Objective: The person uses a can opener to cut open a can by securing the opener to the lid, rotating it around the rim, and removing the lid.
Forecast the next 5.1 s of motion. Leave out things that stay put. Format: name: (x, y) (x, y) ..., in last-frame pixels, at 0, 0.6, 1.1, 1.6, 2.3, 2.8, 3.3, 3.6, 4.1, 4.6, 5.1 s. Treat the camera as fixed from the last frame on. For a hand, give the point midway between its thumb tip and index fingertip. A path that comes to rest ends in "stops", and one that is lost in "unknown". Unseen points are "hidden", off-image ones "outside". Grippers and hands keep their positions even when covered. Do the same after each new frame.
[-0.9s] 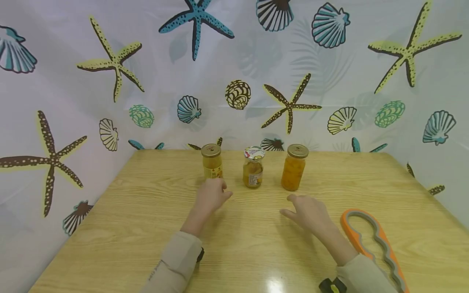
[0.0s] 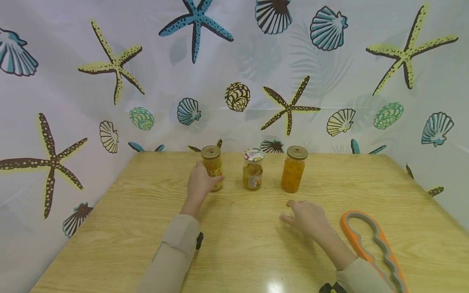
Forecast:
glass jar of yellow fruit with yellow label: (213, 168) (212, 168) (213, 168) (212, 168) (212, 169) (210, 170) (215, 174) (217, 176) (224, 182) (236, 189) (248, 195)
gold metal jar lid: (210, 151) (210, 151) (210, 151) (211, 151) (210, 153) (207, 155) (213, 157) (215, 159) (224, 164) (236, 172) (249, 178)
left hand: (215, 168) (215, 165) (216, 164) (217, 163) (218, 167) (217, 168) (221, 170) (223, 172) (231, 178) (243, 184) (255, 191)

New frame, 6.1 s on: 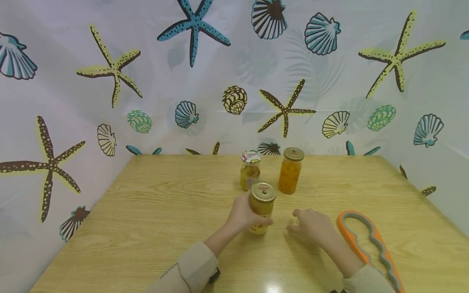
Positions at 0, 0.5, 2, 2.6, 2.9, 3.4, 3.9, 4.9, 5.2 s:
right hand: (289, 219) (289, 219) (311, 232) (328, 233) (338, 237) (353, 249) (358, 258) (369, 262) (370, 257)

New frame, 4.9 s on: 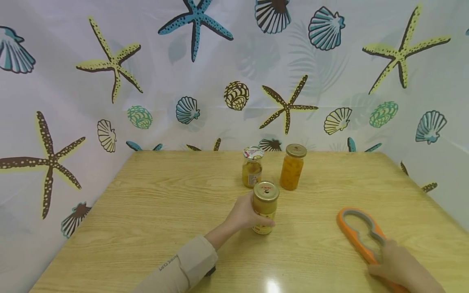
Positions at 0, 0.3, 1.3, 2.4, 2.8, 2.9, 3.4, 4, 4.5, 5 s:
orange and grey jar opener: (374, 247) (377, 244) (354, 224) (314, 207) (308, 201) (305, 200) (293, 196) (285, 193) (282, 195) (281, 196)
right hand: (371, 258) (371, 253) (348, 227) (309, 202) (302, 198) (300, 197) (289, 193) (282, 193) (278, 194) (276, 193)

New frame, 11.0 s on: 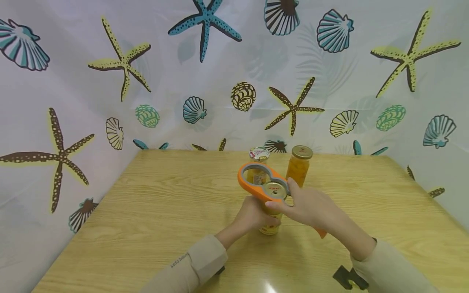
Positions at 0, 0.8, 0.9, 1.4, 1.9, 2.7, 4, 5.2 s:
glass jar of yellow fruit with yellow label: (271, 212) (272, 215) (272, 215) (272, 215) (273, 216) (272, 215) (261, 206) (234, 180)
gold metal jar lid: (274, 191) (275, 192) (275, 192) (276, 193) (277, 193) (277, 192) (300, 199) (308, 209)
orange and grey jar opener: (282, 199) (284, 198) (284, 199) (285, 198) (286, 197) (286, 195) (309, 204) (318, 214)
left hand: (277, 208) (281, 202) (280, 201) (279, 202) (283, 205) (281, 206) (269, 199) (241, 172)
right hand: (276, 192) (279, 200) (280, 200) (281, 202) (282, 200) (280, 198) (300, 205) (309, 215)

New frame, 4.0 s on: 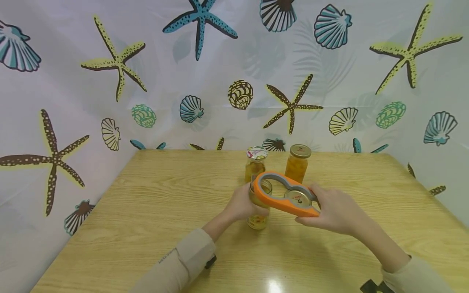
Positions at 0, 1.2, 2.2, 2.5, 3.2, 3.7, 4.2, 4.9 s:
glass jar of yellow fruit with yellow label: (259, 207) (231, 180) (224, 171) stops
gold metal jar lid: (298, 199) (306, 209) (308, 214) (308, 215) (307, 215) (308, 214) (306, 213) (305, 211)
orange and grey jar opener: (306, 204) (316, 214) (319, 219) (319, 220) (317, 220) (318, 220) (316, 219) (313, 215)
left hand: (267, 199) (239, 171) (230, 162) (230, 161) (230, 159) (229, 158) (226, 158) (224, 161)
right hand: (298, 205) (307, 216) (311, 220) (311, 221) (309, 220) (309, 220) (307, 219) (305, 216)

